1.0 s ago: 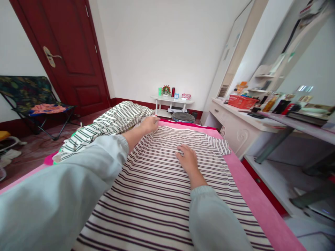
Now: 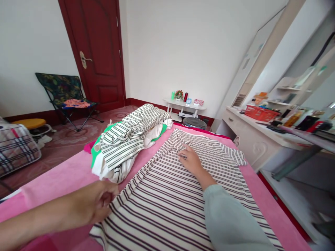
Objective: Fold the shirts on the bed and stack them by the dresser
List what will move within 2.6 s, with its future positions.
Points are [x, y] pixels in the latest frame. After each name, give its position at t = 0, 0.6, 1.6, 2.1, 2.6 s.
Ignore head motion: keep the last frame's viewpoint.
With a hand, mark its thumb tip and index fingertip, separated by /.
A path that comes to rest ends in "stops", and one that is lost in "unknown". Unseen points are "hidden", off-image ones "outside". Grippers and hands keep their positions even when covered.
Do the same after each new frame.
black and white striped T-shirt: [187, 186] [197, 183] [199, 173] [194, 172] [201, 183]
right hand: [181, 157]/[178, 154] [194, 148]/[193, 145] [202, 138]/[202, 140] [185, 138]/[185, 133] [201, 155]/[200, 149]

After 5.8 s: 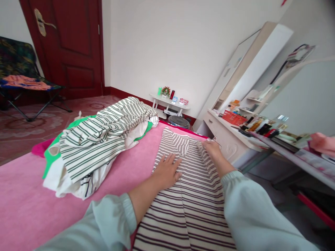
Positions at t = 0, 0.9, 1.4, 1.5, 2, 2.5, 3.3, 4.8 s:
black and white striped T-shirt: hidden [183, 207] [179, 192] [181, 188] [179, 187] [178, 189] [174, 201] [173, 189]
left hand: [182, 173]/[182, 160] [179, 172]/[181, 165] [179, 171]/[181, 165] [179, 171]/[181, 165] [179, 171]/[181, 165] [178, 170]/[181, 165] [177, 169]/[184, 169] [177, 149]/[177, 145]

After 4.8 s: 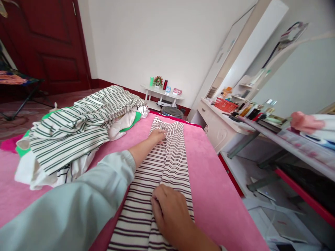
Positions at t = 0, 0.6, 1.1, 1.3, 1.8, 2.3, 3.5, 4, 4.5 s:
black and white striped T-shirt: [161, 174] [162, 175] [163, 183] [161, 180] [162, 177] [158, 184] [161, 170] [159, 173] [158, 172]
left hand: [166, 137]/[166, 133] [165, 139]/[164, 131] [136, 188]/[158, 196] [114, 197]/[139, 198] [135, 214]/[145, 217] outside [154, 127]/[154, 130] [153, 131]/[154, 126] [153, 148]/[156, 147]
right hand: [156, 200]/[155, 203] [154, 202]/[154, 205] [186, 179]/[178, 177] [196, 203]/[180, 190] [188, 220]/[175, 212] outside [175, 132]/[180, 127] [176, 135]/[180, 132] [172, 136]/[170, 136]

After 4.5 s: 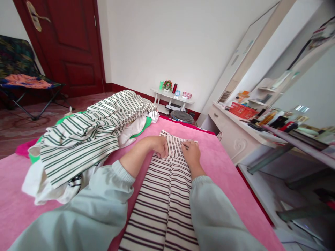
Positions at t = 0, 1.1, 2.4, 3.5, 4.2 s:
black and white striped T-shirt: [169, 187] [169, 190] [179, 182] [175, 163] [179, 162]
left hand: [164, 159]/[167, 158] [176, 153]/[172, 142] unknown
right hand: [184, 145]/[182, 144] [180, 149]/[185, 142] [201, 197]/[188, 198] [191, 149]/[190, 143] [194, 161]/[195, 150]

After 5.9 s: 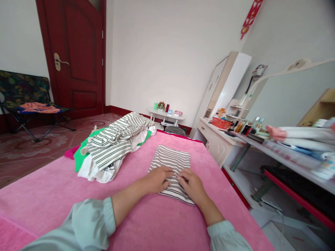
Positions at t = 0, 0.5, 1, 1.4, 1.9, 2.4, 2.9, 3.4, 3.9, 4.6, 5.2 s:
left hand: [170, 182]/[175, 175] [172, 178]/[172, 167] [175, 164]/[173, 156] [175, 160]/[170, 153] [174, 158]/[169, 150] [170, 155]/[162, 148] [166, 161]/[158, 153] [171, 164]/[171, 158] [171, 166]/[169, 158] unknown
right hand: [181, 176]/[179, 178] [180, 172]/[175, 170] [174, 159]/[178, 154] [176, 157]/[178, 151] [175, 158]/[174, 152] [176, 157]/[183, 152] [180, 163]/[187, 159] [175, 165]/[174, 157] [179, 165]/[184, 159] [182, 161]/[188, 157] [173, 163]/[176, 158]

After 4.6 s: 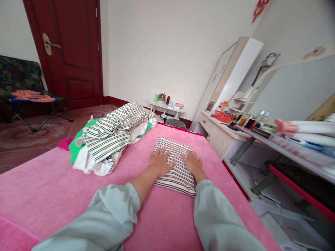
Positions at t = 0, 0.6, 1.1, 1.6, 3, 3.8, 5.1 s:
black and white striped T-shirt: [175, 165] [175, 165] [175, 165] [175, 165] [175, 165] [170, 165] [174, 148]
right hand: [184, 154]/[190, 151] [175, 157]/[178, 151] [175, 157]/[178, 151] [176, 157]/[178, 151] [176, 157]/[179, 150] [184, 158]/[181, 156] unknown

